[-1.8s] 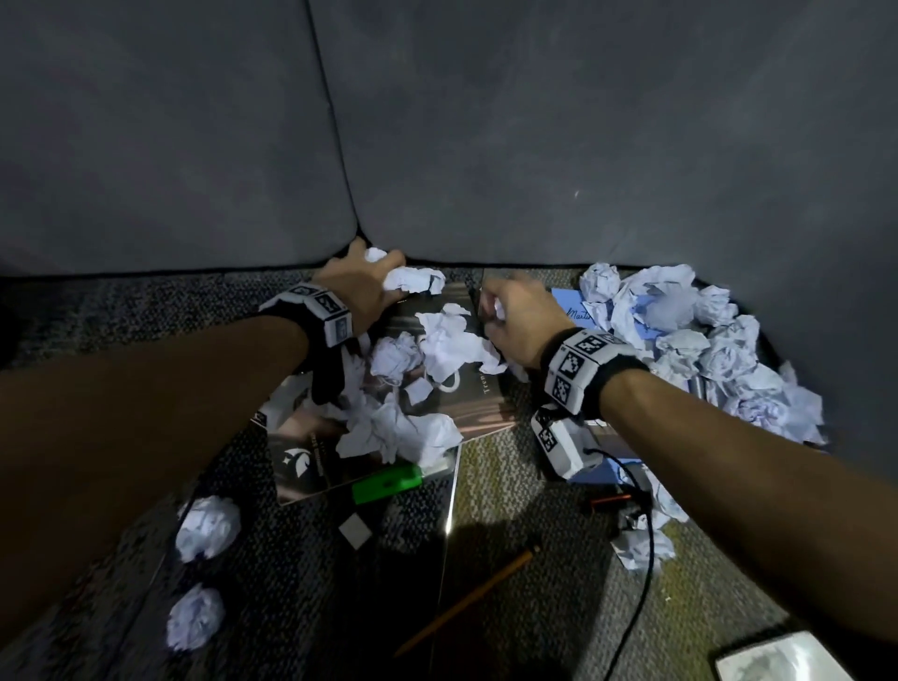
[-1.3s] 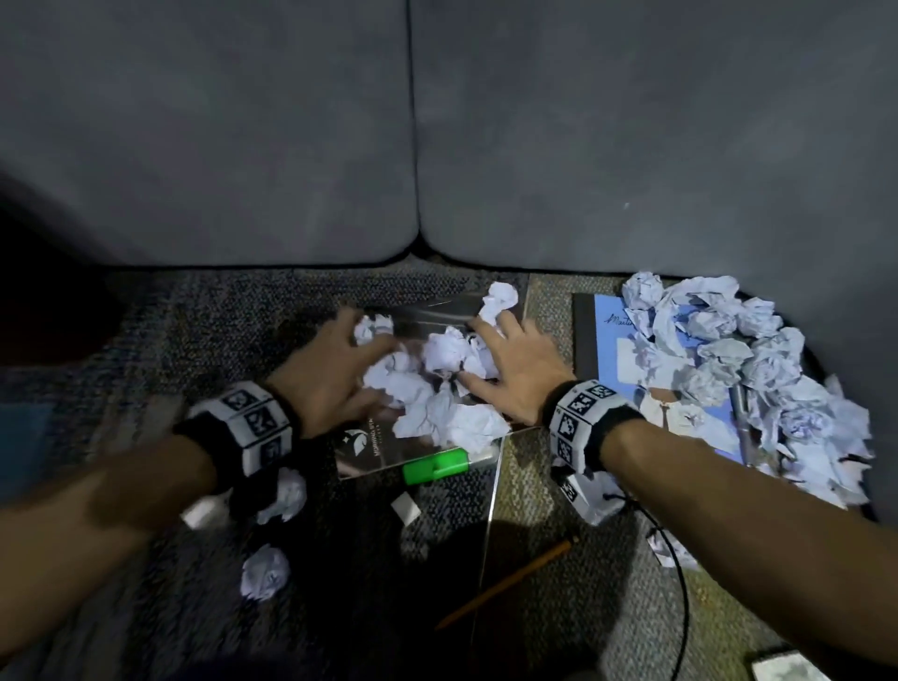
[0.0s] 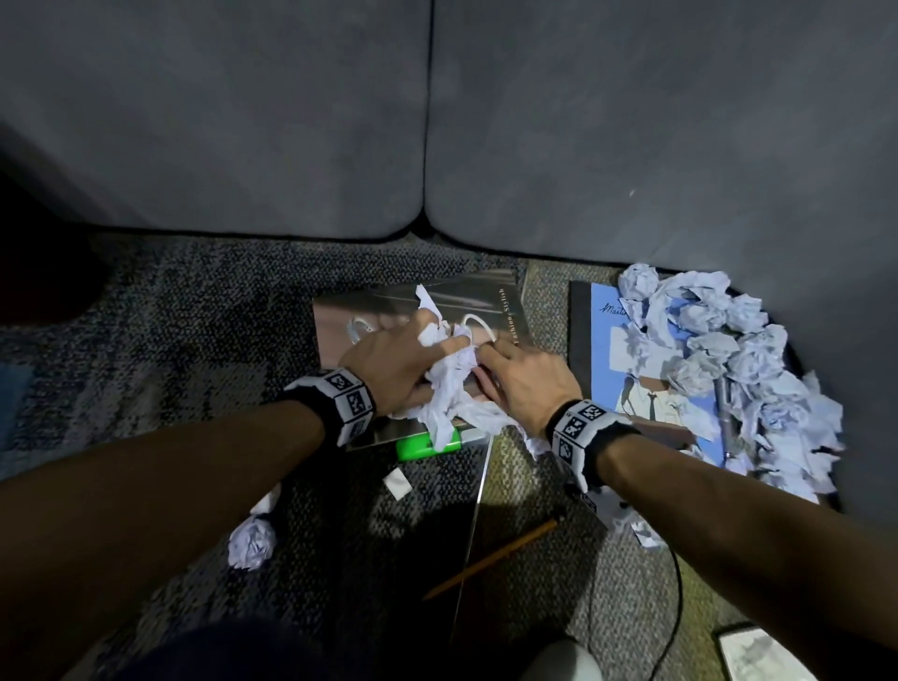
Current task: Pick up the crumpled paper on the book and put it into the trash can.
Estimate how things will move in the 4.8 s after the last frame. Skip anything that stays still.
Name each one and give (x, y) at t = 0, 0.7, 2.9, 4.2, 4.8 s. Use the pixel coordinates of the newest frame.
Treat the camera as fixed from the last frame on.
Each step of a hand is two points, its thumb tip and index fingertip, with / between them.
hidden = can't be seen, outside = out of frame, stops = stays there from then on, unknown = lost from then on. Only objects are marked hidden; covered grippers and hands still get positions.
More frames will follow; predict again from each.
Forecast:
crumpled white paper wad: (443, 359) (56, 211) outside outside hidden
crumpled white paper scraps: (470, 414) (415, 370) (415, 370) (353, 385) (426, 359)
small crumpled paper ball: (265, 500) (265, 500) (265, 500) (260, 480) hidden
left hand: (432, 386)/(469, 335) (96, 193)/(102, 203) outside (301, 535)/(296, 510) (411, 430)/(419, 330)
right hand: (474, 371)/(484, 363) (367, 228)/(383, 247) outside (326, 419)/(339, 320) (424, 384)/(416, 345)

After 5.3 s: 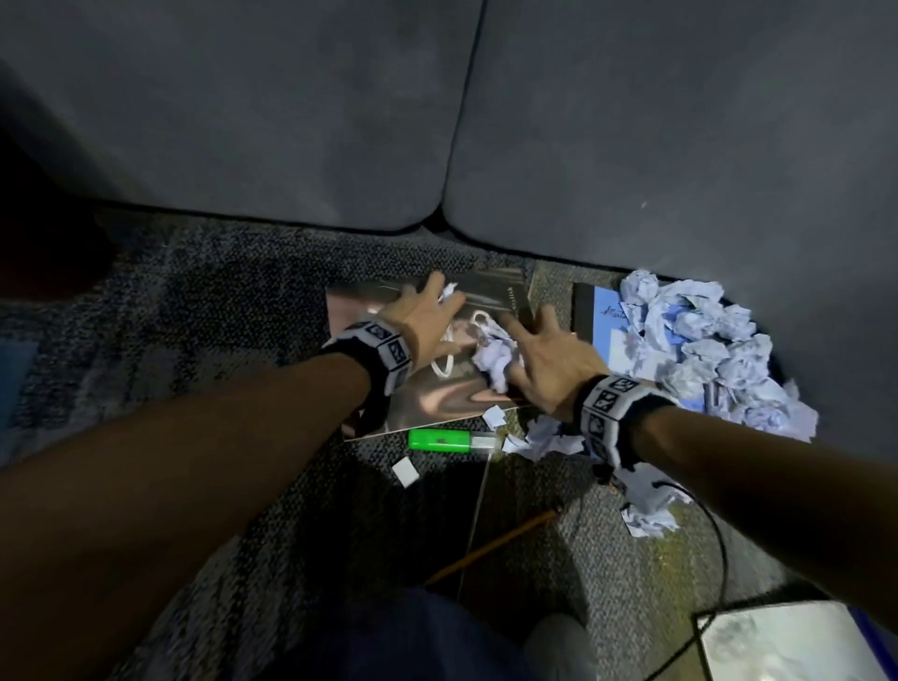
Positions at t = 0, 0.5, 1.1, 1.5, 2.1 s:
crumpled white paper scraps: (492, 354) (485, 377) (513, 404) (529, 367) (497, 398)
left hand: (454, 346)/(453, 301) (491, 413)/(467, 380) (488, 407)/(484, 382) (517, 411)/(569, 392) (498, 419)/(505, 404)
right hand: (500, 358)/(498, 314) (494, 423)/(500, 337) (518, 449)/(528, 421) (579, 393)/(588, 349) (582, 363)/(592, 360)

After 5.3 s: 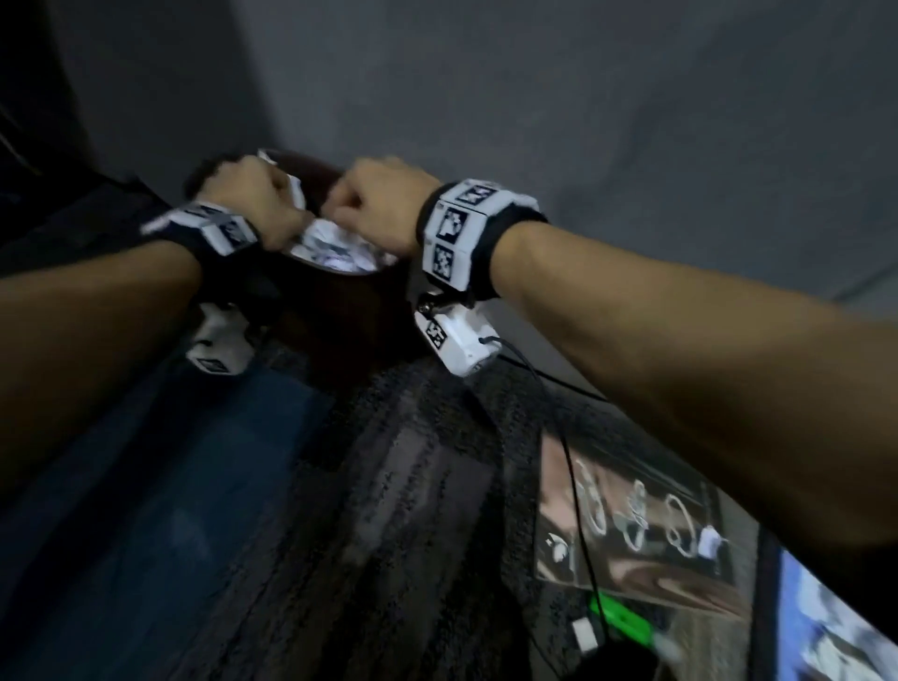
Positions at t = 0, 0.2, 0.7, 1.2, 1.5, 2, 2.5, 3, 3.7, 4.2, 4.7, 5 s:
crumpled white paper scraps: (331, 241) (368, 247) hidden hidden hidden hidden hidden hidden hidden hidden hidden hidden
pile of crumpled paper balls: (849, 639) (849, 639) (849, 639) (849, 639) (849, 639) (849, 639) (849, 639) (802, 616) (793, 616) (799, 640) (800, 632) (805, 632)
right hand: (330, 211)/(330, 223) (447, 258)/(419, 262) (869, 663)/(831, 636) outside/(837, 678) outside outside outside outside outside outside outside outside

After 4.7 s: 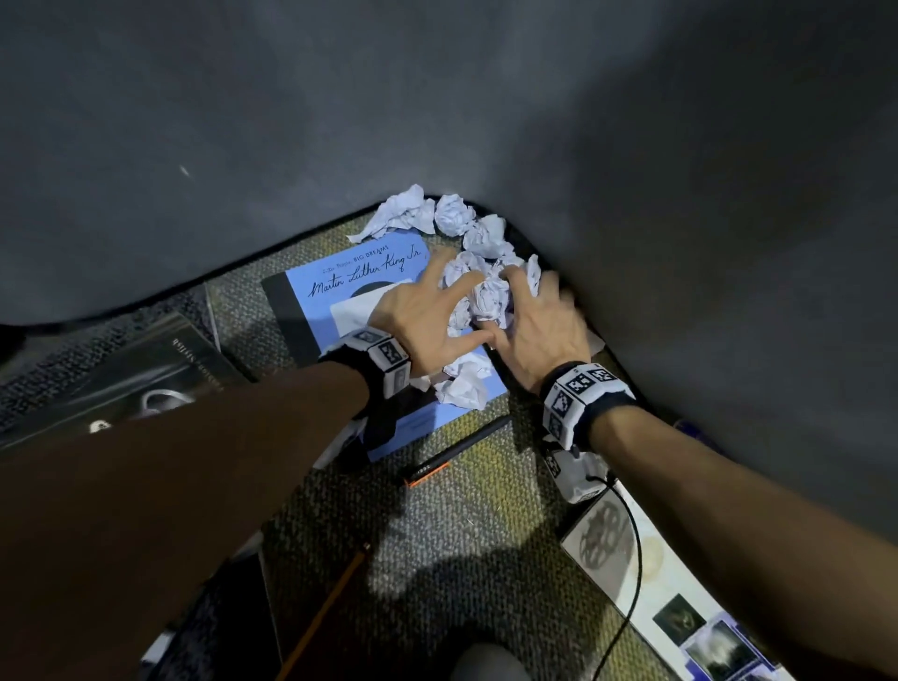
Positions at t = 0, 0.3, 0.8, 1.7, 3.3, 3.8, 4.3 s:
pile of crumpled paper balls: (487, 292) (491, 290) (491, 294) (484, 303) outside hidden hidden
left hand: (495, 330)/(481, 270) (495, 305)/(481, 265) (486, 324)/(469, 286) (425, 313)/(408, 295) unknown
right hand: (490, 322)/(513, 273) (487, 314)/(508, 268) (492, 331)/(504, 285) (510, 306)/(516, 290) outside unknown

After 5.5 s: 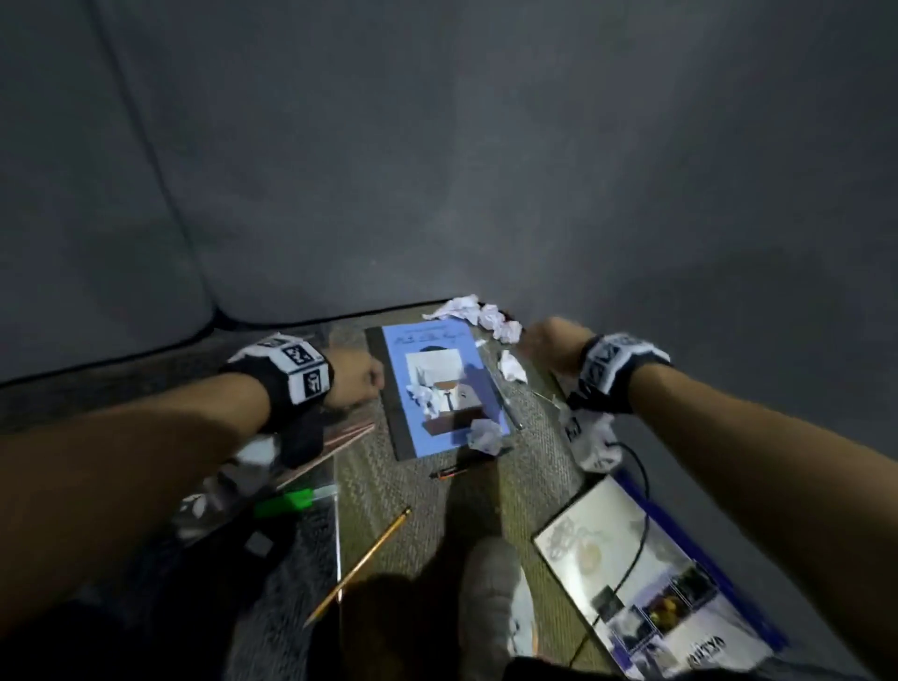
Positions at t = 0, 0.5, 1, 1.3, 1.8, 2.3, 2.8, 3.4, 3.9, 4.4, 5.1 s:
handful of crumpled paper: (481, 315) (481, 315) (481, 315) (481, 315) (487, 319) (480, 314) (480, 376) (479, 388) (486, 390) (462, 401) (450, 436)
left hand: (375, 392)/(377, 391) (498, 452)/(501, 416) (463, 339)/(478, 334) (487, 350)/(481, 333) (465, 326)/(469, 314) (470, 317)/(465, 315) (416, 375)/(403, 382) (431, 444)/(421, 395) (415, 347)/(417, 337) (437, 346)/(440, 334) (430, 388)/(419, 383)
right hand: (530, 350)/(531, 355) (560, 407)/(554, 409) (493, 363)/(508, 359) (527, 365)/(519, 350) (494, 333)/(505, 329) (480, 323)/(493, 311) (460, 388)/(470, 387) (459, 395)/(460, 388) (475, 394)/(477, 393) (475, 406)/(459, 389) (445, 435)/(454, 418)

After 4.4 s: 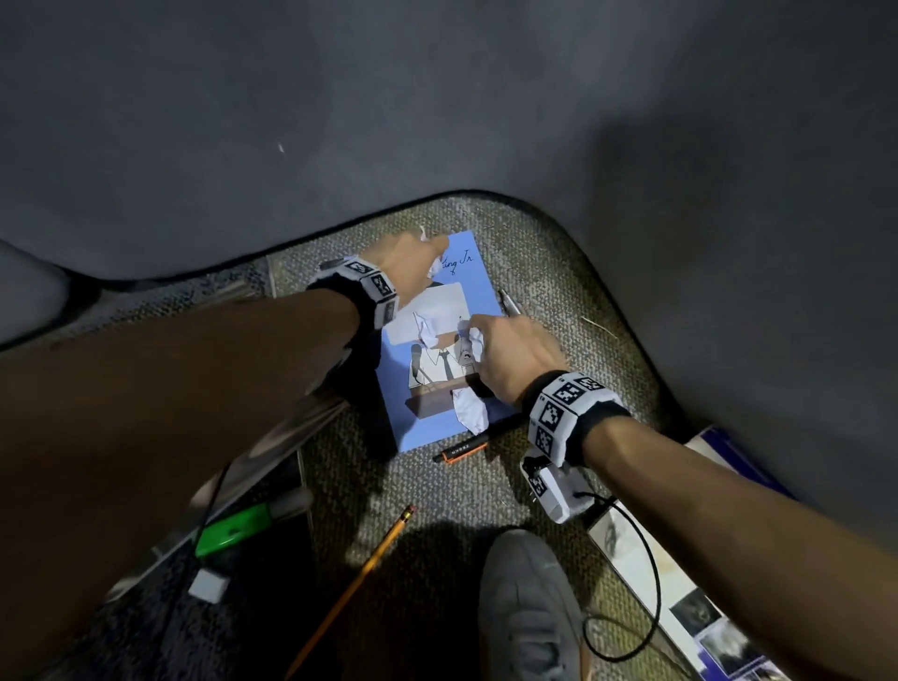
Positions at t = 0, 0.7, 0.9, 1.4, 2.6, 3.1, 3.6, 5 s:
handful of crumpled paper: (476, 344) (460, 401) (450, 417) (431, 336) hidden outside outside outside
left hand: (428, 271)/(432, 250) (421, 341)/(404, 334) (376, 338)/(366, 346) (239, 357)/(213, 377) unknown
right hand: (492, 355)/(467, 331) (450, 406)/(462, 377) (457, 417)/(457, 416) (399, 352)/(415, 356) unknown

